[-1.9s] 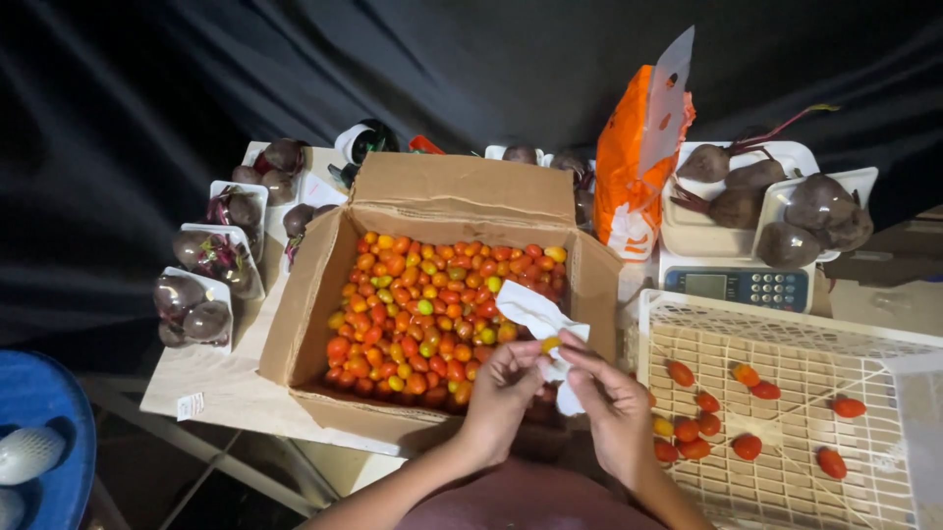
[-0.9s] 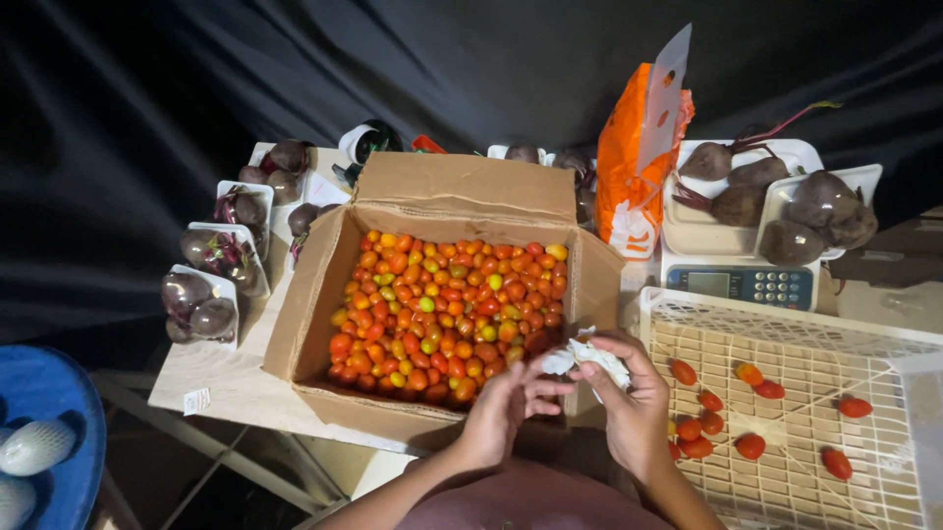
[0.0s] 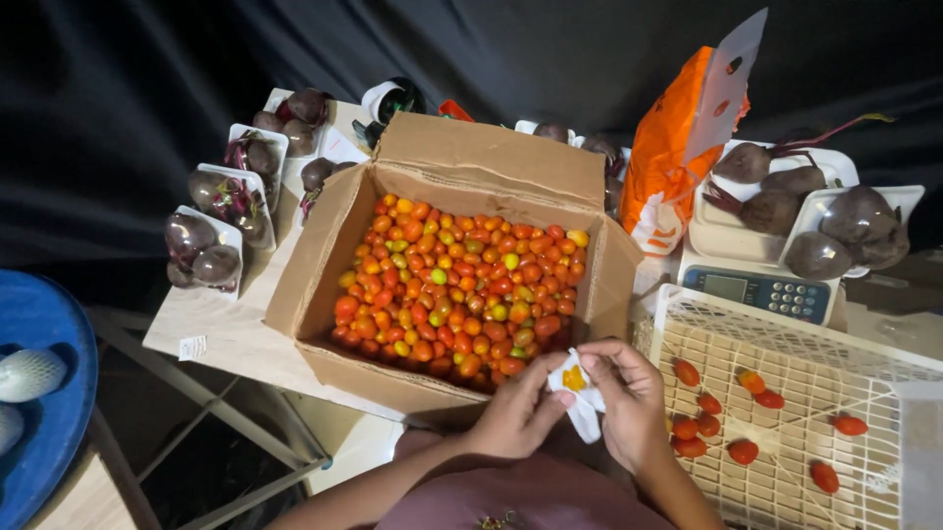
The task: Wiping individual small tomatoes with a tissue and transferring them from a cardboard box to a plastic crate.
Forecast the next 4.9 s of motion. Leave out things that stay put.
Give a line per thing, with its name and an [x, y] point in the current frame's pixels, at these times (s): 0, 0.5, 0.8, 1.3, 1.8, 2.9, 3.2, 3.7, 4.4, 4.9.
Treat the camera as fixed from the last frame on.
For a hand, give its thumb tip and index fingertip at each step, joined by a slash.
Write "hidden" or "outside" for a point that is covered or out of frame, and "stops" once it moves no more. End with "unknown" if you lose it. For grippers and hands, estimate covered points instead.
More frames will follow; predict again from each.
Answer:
white tissue: [581, 397] [572, 394] [559, 380] [552, 377] [548, 365] [563, 377] [566, 381] [570, 390] [739, 416] [646, 356]
yellow tomato: [573, 378] [567, 368] [552, 356] hidden hidden [576, 384] [575, 404] [574, 398] hidden hidden
left hand: [567, 393]/[569, 357] [563, 388]/[571, 359] [551, 375]/[556, 353] [544, 369]/[562, 357] [547, 370]/[551, 362] [561, 392]/[561, 376] [562, 395]/[564, 386] [556, 391]/[554, 395] [435, 293]/[407, 277] [493, 326]/[489, 320]
right hand: [583, 363]/[580, 354] [578, 379]/[580, 375] [571, 378]/[567, 364] [569, 391]/[558, 369] [567, 390]/[560, 368] [587, 382]/[572, 360] [581, 393]/[571, 379] [571, 413]/[571, 381] [741, 406]/[761, 395] [680, 375]/[674, 352]

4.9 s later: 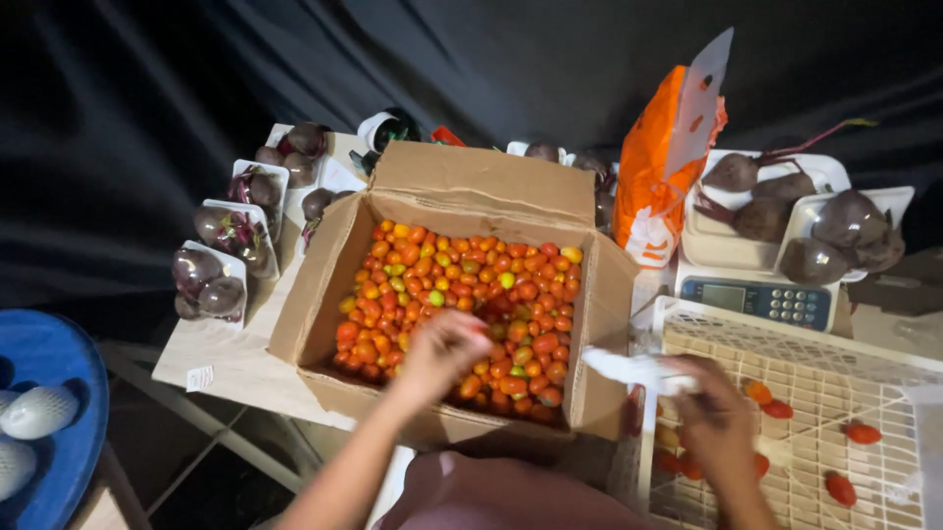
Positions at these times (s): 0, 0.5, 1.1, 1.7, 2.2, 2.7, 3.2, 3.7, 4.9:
white tissue: [637, 370] [535, 385] [540, 389] [564, 392] [558, 391] [558, 396] [562, 403] [555, 412] [575, 412]
red-orange tomato: [480, 330] [519, 349] [566, 371] [560, 379] [555, 385] [557, 390] [552, 401] [548, 411] [557, 396]
left hand: [484, 345]/[480, 338] [545, 384]/[541, 382] [546, 399]/[553, 392] [559, 402]/[562, 392] [542, 376]/[542, 390] [542, 384]/[538, 393] [557, 399]/[553, 396] [544, 384]/[533, 400] [567, 411]/[564, 392]
right hand: [671, 387]/[664, 364] [550, 398]/[536, 384] [582, 383]/[581, 361] [577, 393]/[569, 382] [567, 404]/[570, 386] [573, 406]/[571, 380] [575, 404]/[571, 396] [556, 418]/[558, 386] [571, 398]/[571, 395]

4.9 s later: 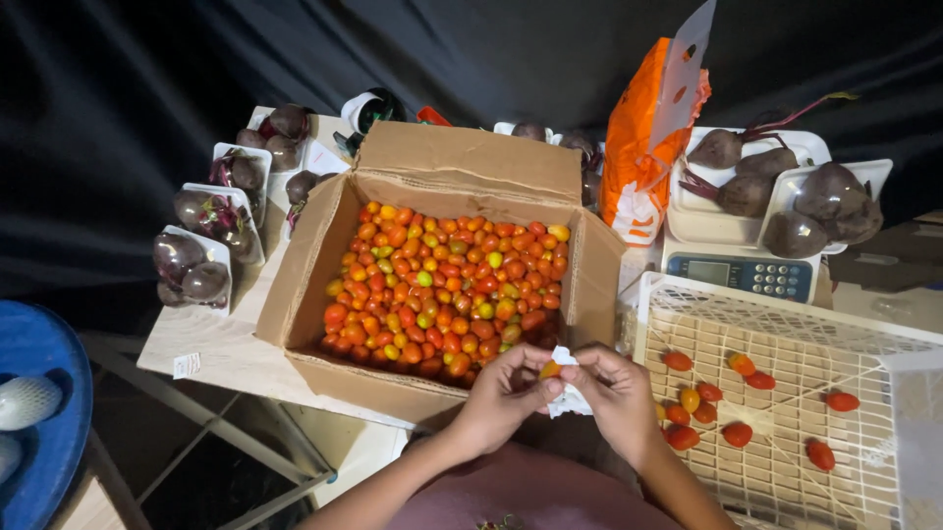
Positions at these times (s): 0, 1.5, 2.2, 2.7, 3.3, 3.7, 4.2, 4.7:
white tissue: [567, 386] [640, 360] [537, 366] [566, 360] [574, 356] [555, 369] stops
brownish-orange tomato: hidden [505, 315] hidden hidden [556, 354] [550, 360] [543, 368] [542, 370]
left hand: [560, 384]/[557, 367] [504, 333]/[504, 301] [561, 381]/[538, 356] [560, 375]/[553, 359] [549, 376]/[540, 334] [549, 373]/[557, 351] [539, 370]/[554, 365] [554, 385]/[553, 349]
right hand: [563, 373]/[564, 370] [653, 368]/[660, 336] [570, 374]/[555, 372] [572, 368]/[574, 364] [570, 364]/[566, 331] [565, 368]/[553, 356] [565, 369]/[569, 366] [559, 373]/[566, 369]

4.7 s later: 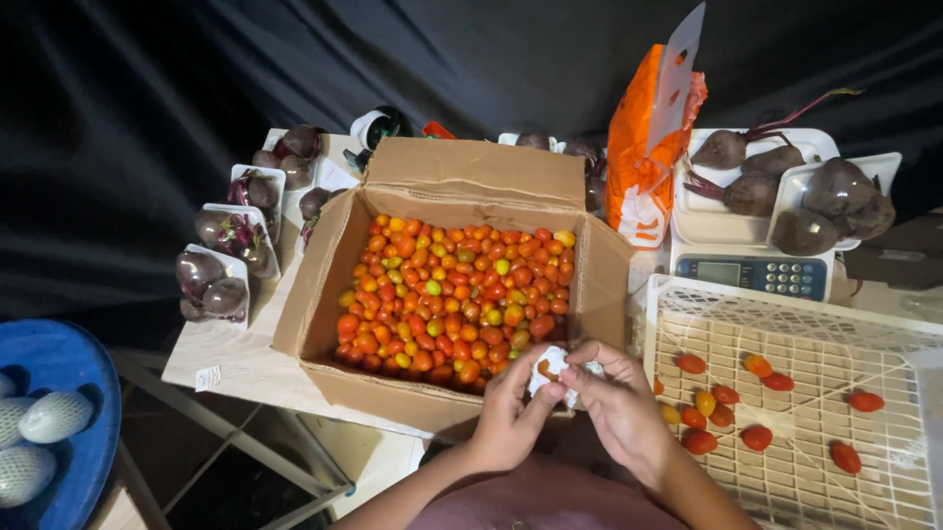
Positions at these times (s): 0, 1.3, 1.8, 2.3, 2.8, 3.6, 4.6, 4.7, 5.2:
white tissue: [557, 374] [544, 366] [555, 366] [549, 381] [554, 392] [545, 387] [558, 398] [556, 404] [544, 394]
brownish-orange tomato: [547, 370] [547, 376] [564, 363] [558, 374] [556, 374] [553, 374] [561, 373] [561, 377] [569, 389]
left hand: [558, 384]/[557, 348] [534, 364]/[542, 362] [555, 385]/[552, 336] [532, 372]/[547, 392] [544, 381]/[559, 388] [530, 361]/[538, 380] [544, 369]/[554, 400] [546, 372]/[555, 404] [532, 368]/[538, 406]
right hand: [564, 373]/[571, 368] [547, 388]/[543, 355] [565, 384]/[567, 355] [557, 390]/[555, 363] [588, 385]/[544, 366] [556, 386]/[553, 359] [564, 389]/[563, 360] [559, 389]/[559, 364] [570, 400]/[561, 374]

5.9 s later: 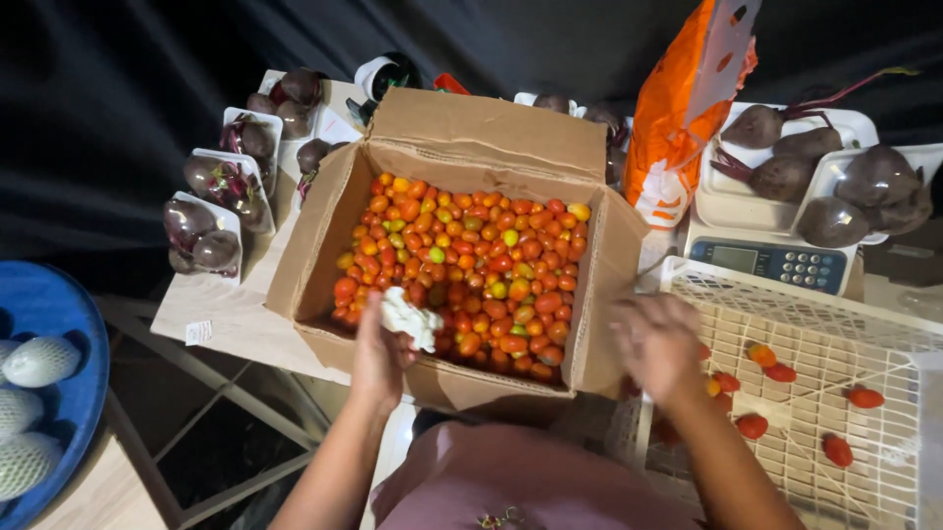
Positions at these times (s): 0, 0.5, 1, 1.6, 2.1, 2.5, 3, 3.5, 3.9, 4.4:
white tissue: [410, 318] [432, 312] [452, 305] [442, 305] [472, 285] [452, 310] [469, 318] [469, 315] [475, 326] [456, 306]
brownish-orange tomato: [633, 368] [668, 365] stops
red tomato: hidden hidden [466, 301] [447, 292] [451, 297] [456, 306] [463, 317] [469, 327] [481, 333] [462, 308]
left hand: [376, 297]/[396, 299] [428, 332]/[427, 302] [454, 334]/[464, 303] [456, 316]/[462, 268] [453, 310]/[463, 270] [452, 310]/[468, 290] [464, 317]/[486, 304] [467, 314]/[481, 304] [469, 321]/[482, 314] [448, 296]/[458, 297]
right hand: [618, 332]/[611, 310] [551, 306]/[549, 293] [476, 318]/[471, 288] [458, 303]/[444, 278] [491, 294]/[486, 297] [461, 319]/[462, 314] [463, 323]/[469, 322] [474, 319]/[481, 320] [484, 313]/[497, 310] [462, 325]/[467, 289]

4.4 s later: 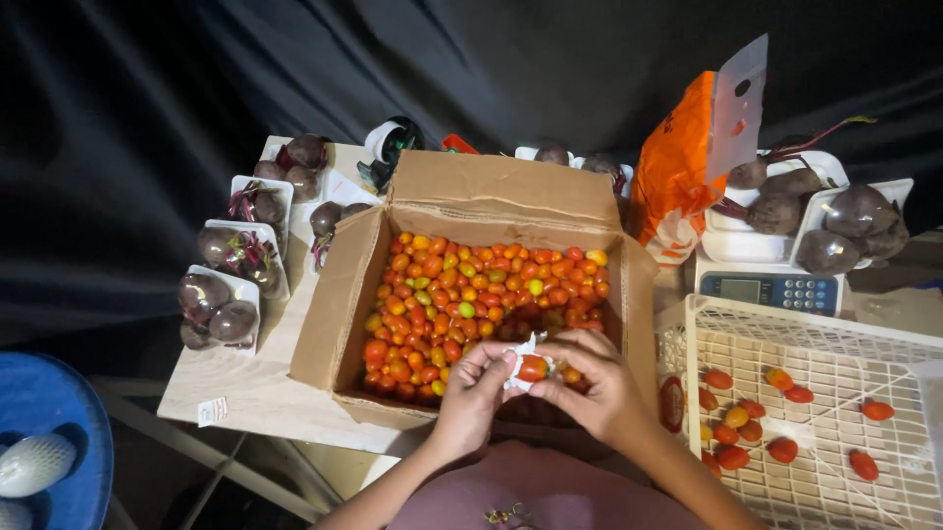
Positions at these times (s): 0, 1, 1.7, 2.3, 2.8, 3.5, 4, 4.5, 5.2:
white tissue: [523, 365] [528, 368] [527, 374] [485, 335] [407, 336] [485, 357] [512, 364] [532, 343] [522, 356]
red tomato: [532, 368] [545, 359] [540, 364] [614, 326] [697, 369] stops
orange-green tomato: hidden hidden hidden hidden hidden [549, 326] [516, 357] [513, 352] hidden
left hand: [511, 356]/[519, 356] [520, 371]/[519, 364] [532, 379]/[519, 379] [464, 325]/[458, 323] [382, 326]/[386, 323] [471, 350]/[500, 339] [494, 342]/[523, 341] [492, 348]/[511, 344] [513, 361]/[516, 352]
right hand: [535, 385]/[536, 349] [542, 374]/[544, 353] [540, 385]/[547, 370] [620, 347]/[618, 341] [725, 372]/[736, 353] [553, 339]/[556, 321] [523, 363]/[520, 330] [553, 350]/[549, 342] [534, 364]/[527, 340]

